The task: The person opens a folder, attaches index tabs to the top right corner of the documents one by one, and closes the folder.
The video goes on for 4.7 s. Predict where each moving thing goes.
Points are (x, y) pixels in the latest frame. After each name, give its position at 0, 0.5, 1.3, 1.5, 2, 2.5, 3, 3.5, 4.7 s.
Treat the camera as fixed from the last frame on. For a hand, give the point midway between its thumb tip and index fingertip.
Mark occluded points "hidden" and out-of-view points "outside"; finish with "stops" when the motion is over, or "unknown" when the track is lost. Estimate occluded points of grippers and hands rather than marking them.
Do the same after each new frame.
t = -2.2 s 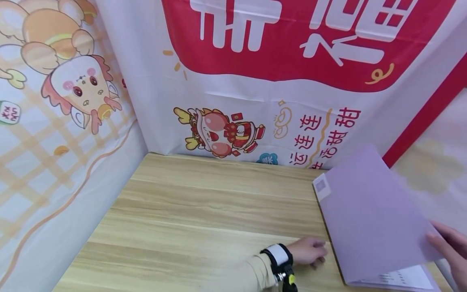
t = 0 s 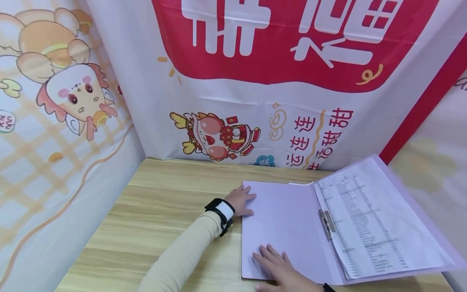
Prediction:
lilac folder with clipped documents: (327, 227) (325, 228) (306, 226) (298, 227) (273, 226) (265, 227) (258, 225) (247, 236) (243, 235)
left hand: (251, 204) (253, 207) (233, 204) (225, 205) (203, 204) (213, 205) (220, 204) (209, 214) (214, 207)
right hand: (249, 267) (284, 233) (307, 217) (300, 218) (278, 218) (267, 216) (259, 213) (250, 223) (249, 220)

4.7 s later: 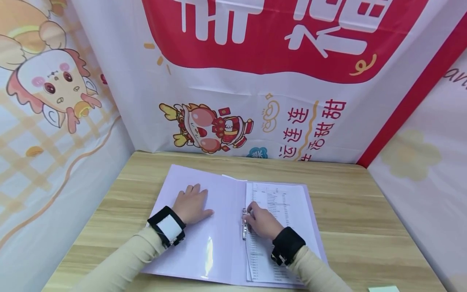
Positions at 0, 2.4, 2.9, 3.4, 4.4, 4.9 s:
pale green index tab pad: (383, 289) hidden hidden hidden (308, 256) (280, 258)
left hand: (207, 201) (272, 268) (272, 268) (272, 267) (276, 251) (267, 255)

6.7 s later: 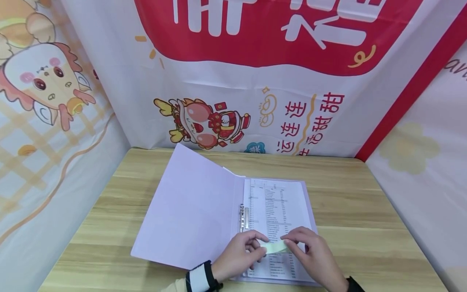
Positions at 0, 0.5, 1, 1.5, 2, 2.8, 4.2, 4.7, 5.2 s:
pale green index tab pad: (274, 247) (272, 245) (270, 251) (267, 246) (265, 247) (275, 268) hidden outside outside
single pale green index tab: hidden hidden (273, 244) (271, 242) (276, 244) (293, 234) (299, 228) (315, 204) (309, 188)
left hand: (265, 245) (266, 241) (269, 249) (264, 247) (264, 248) (275, 268) unknown
right hand: (279, 240) (275, 240) (273, 239) (277, 240) (284, 241) (300, 230) (306, 224) (318, 206) (314, 189)

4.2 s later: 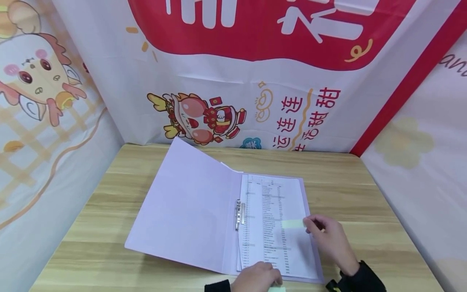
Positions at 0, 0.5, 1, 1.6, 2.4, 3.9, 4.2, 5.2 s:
single pale green index tab: (294, 224) (310, 200) (305, 184) (299, 184) (299, 185) (296, 185) stops
right hand: (301, 220) (313, 201) (310, 185) (302, 185) (302, 185) (300, 187) (294, 187) (294, 186)

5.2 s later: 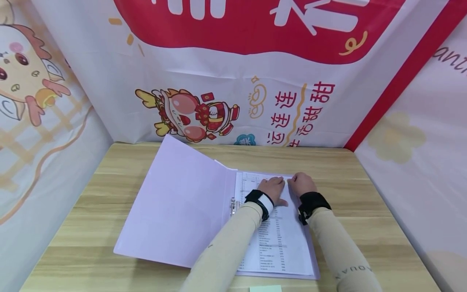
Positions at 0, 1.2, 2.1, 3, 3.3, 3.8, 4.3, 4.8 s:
single pale green index tab: (287, 182) (287, 183) (288, 183) (290, 181) (295, 182) stops
left hand: (283, 192) (283, 192) (282, 194) (281, 186) (287, 186) (278, 216) (284, 246) (277, 247)
right hand: (289, 183) (290, 185) (293, 184) (294, 183) (299, 183) (305, 204) (310, 237) (304, 247)

